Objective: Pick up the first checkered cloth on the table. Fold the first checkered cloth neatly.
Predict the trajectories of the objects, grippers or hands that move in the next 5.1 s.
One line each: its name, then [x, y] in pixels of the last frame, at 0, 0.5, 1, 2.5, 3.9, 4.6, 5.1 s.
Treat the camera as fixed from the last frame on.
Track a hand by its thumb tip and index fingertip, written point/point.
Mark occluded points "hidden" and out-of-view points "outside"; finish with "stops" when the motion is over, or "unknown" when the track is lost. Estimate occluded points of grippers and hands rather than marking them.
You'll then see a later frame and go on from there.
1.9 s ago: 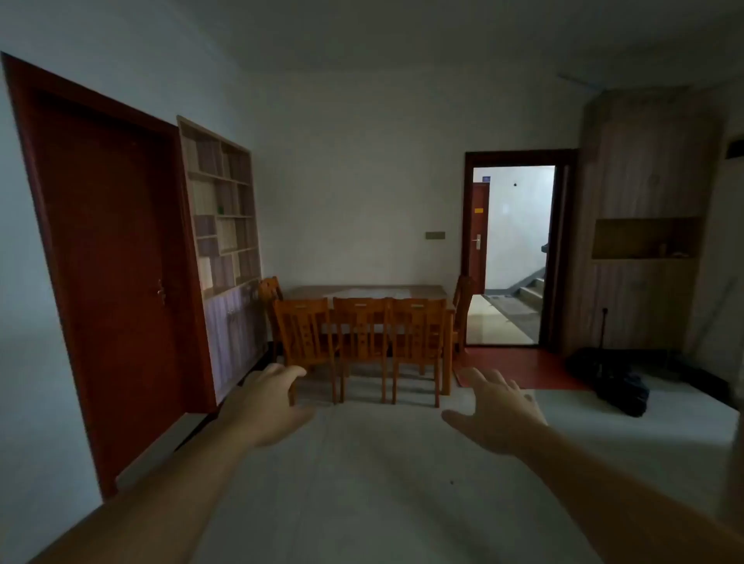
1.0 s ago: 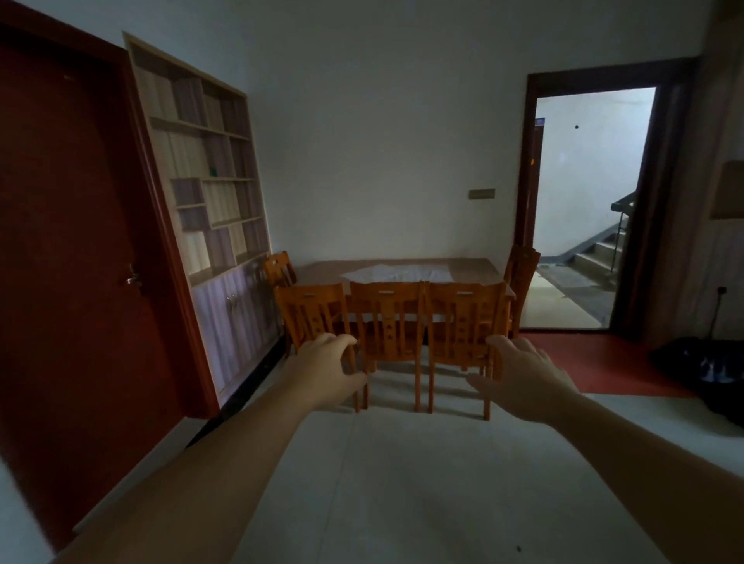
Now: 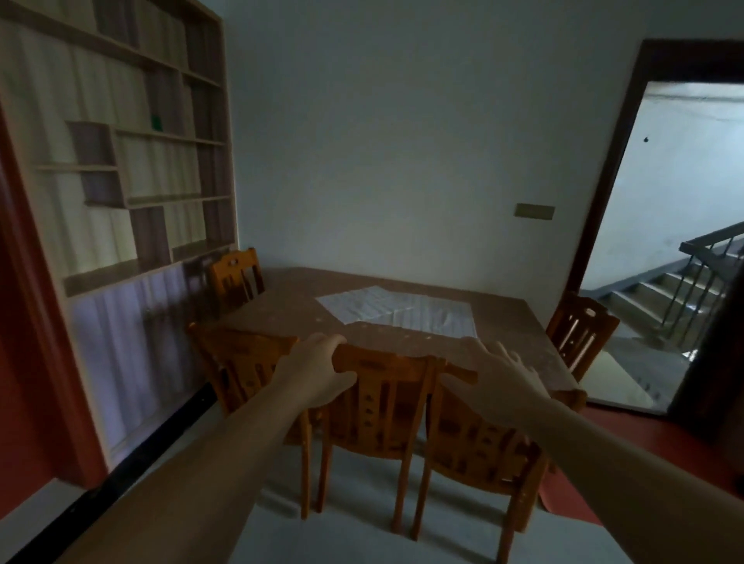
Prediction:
white cloth with black checks: [363, 305] [363, 305] [363, 305] [364, 302] [402, 259] [385, 250] [390, 252]
left hand: [361, 370]/[345, 336] [362, 295]/[351, 281] [348, 276]/[342, 267] [352, 306]/[349, 307] [396, 237]/[395, 238] [376, 223]/[374, 225] [377, 219]/[378, 221]
right hand: [437, 370]/[456, 333] [395, 297]/[408, 284] [374, 274]/[385, 266] [368, 302]/[366, 306] [418, 235]/[424, 237] [406, 226]/[410, 227] [414, 218]/[414, 221]

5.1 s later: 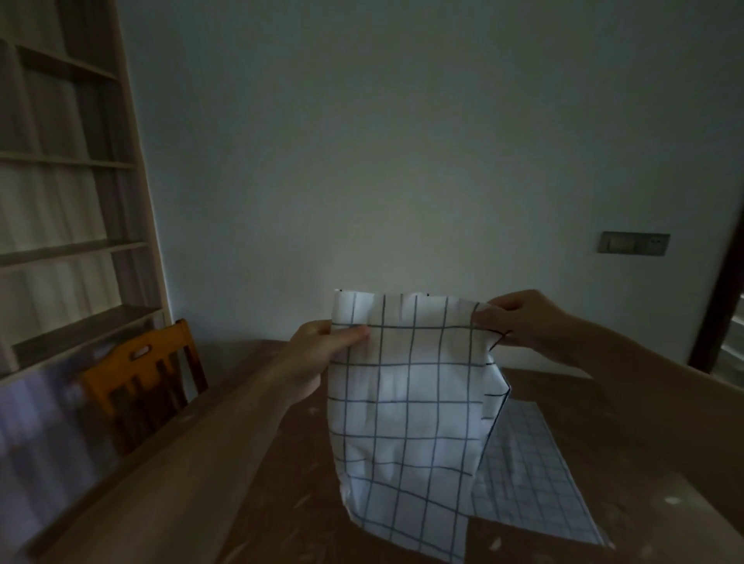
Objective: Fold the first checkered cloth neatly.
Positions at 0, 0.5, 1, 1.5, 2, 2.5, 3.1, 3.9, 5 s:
white cloth with black checks: [412, 416] [421, 418] [435, 408] [442, 403] [410, 433] [444, 400] [415, 399] [435, 424] [406, 460]
left hand: [370, 330]/[373, 330] [368, 324]/[371, 327] [369, 314]/[372, 318] [378, 302]/[379, 307] [422, 321]/[415, 335] [371, 383]/[369, 384] [360, 326]/[359, 346] [368, 357]/[363, 355] [404, 359]/[409, 326]
right hand: [472, 316]/[474, 324] [481, 300]/[481, 312] [500, 280]/[505, 311] [517, 267]/[517, 309] [405, 294]/[409, 282] [438, 230]/[443, 249] [483, 311]/[486, 320] [473, 378]/[477, 375] [415, 352]/[392, 336]

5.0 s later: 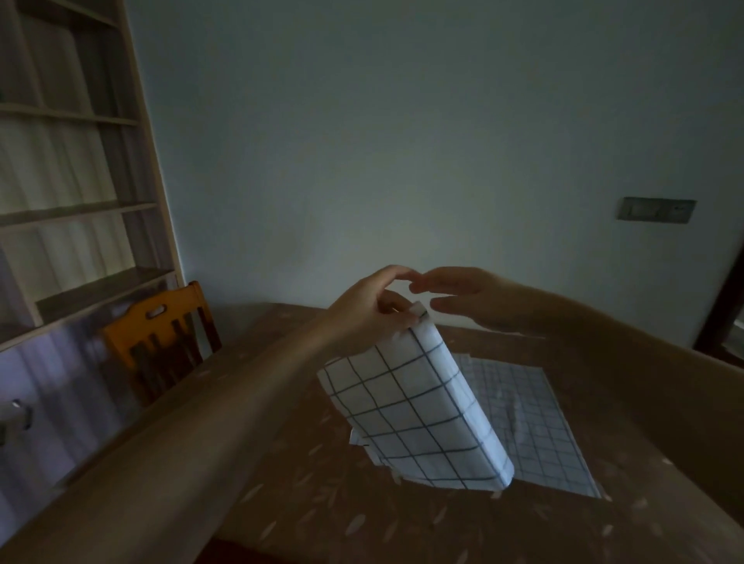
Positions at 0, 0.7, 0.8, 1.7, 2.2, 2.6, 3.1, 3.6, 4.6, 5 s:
white cloth with black checks: [418, 407] [412, 410] [403, 413] [427, 381] [414, 359] [422, 363] [405, 374] [447, 353] [471, 364] [465, 349]
left hand: [420, 312]/[425, 280] [416, 293]/[417, 291] [414, 289]/[411, 299] [439, 255]/[438, 262] [414, 290]/[406, 294] [412, 281]/[419, 272] [401, 287]/[395, 285] [389, 272]/[385, 263] [412, 297]/[396, 302] [400, 272]/[402, 273]
right hand: [430, 307]/[407, 290] [422, 293]/[423, 300] [426, 286]/[430, 296] [424, 253]/[430, 267] [440, 298]/[448, 305] [463, 317]/[448, 312] [431, 340]/[444, 334] [477, 272]/[475, 268] [504, 276]/[498, 272] [515, 267]/[502, 251]

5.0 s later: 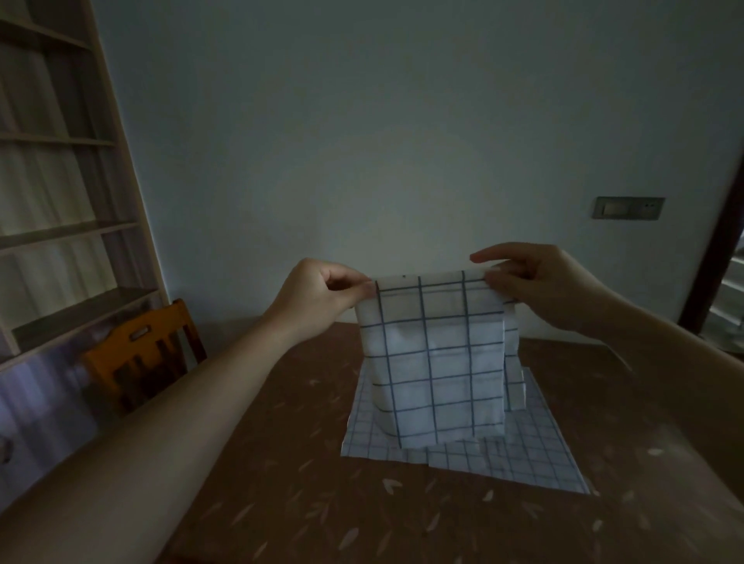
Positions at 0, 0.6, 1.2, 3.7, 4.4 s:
white cloth with black checks: [439, 358] [419, 354] [438, 367] [538, 369] [585, 399]
left hand: [373, 286]/[375, 286] [381, 266]/[374, 272] [391, 326]/[372, 338] [429, 294]/[482, 330] [557, 369]/[564, 372]
right hand: [484, 275]/[470, 261] [472, 291]/[461, 281] [451, 262]/[485, 284] [601, 330]/[601, 347] [657, 350]/[603, 357]

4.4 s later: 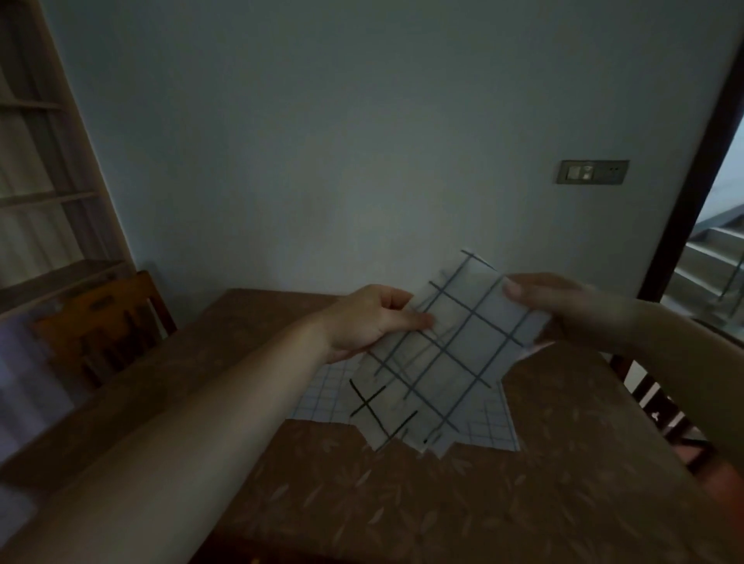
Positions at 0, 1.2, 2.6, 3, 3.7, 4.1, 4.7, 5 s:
white cloth with black checks: [448, 351] [440, 352] [453, 362] [472, 376] outside outside outside outside
left hand: [429, 323]/[437, 325] [401, 308]/[418, 317] [432, 349]/[436, 343] [446, 338]/[446, 357] outside outside outside outside
right hand: [498, 296]/[474, 310] [481, 324]/[447, 323] [468, 395]/[467, 383] [494, 370]/[486, 374] outside outside outside outside

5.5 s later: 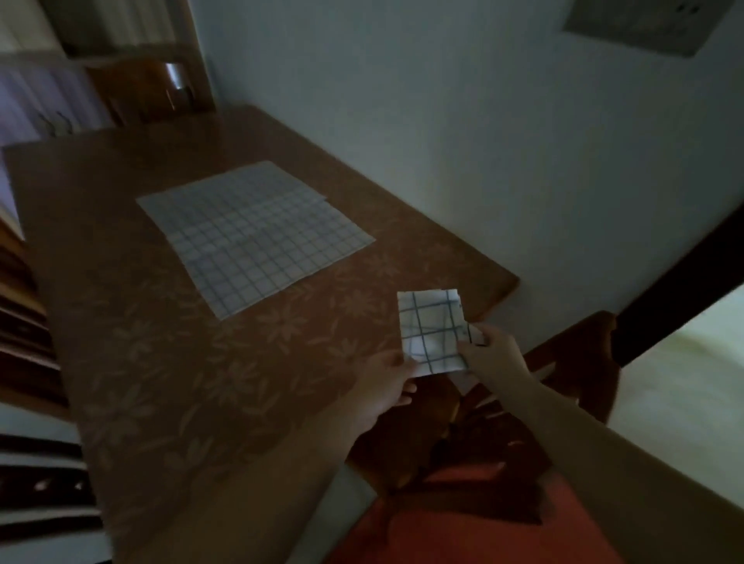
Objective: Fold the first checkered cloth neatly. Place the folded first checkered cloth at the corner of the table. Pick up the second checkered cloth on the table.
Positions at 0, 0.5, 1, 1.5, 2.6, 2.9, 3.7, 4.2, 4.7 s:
white cloth with black checks: [435, 331] [415, 315] [412, 317] [413, 318] [413, 318] [413, 318] [413, 318] hidden hidden
left hand: [414, 357]/[419, 357] [414, 336]/[404, 333] [408, 324]/[390, 309] [295, 267]/[269, 238] outside outside [51, 190]/[77, 178] [170, 203]/[182, 195] [173, 210]/[188, 195]
right hand: [460, 339]/[458, 330] [435, 309]/[435, 304] [427, 310]/[435, 302] [369, 264]/[382, 239] outside outside [112, 222]/[154, 213] [180, 226]/[206, 220] [182, 221]/[217, 220]

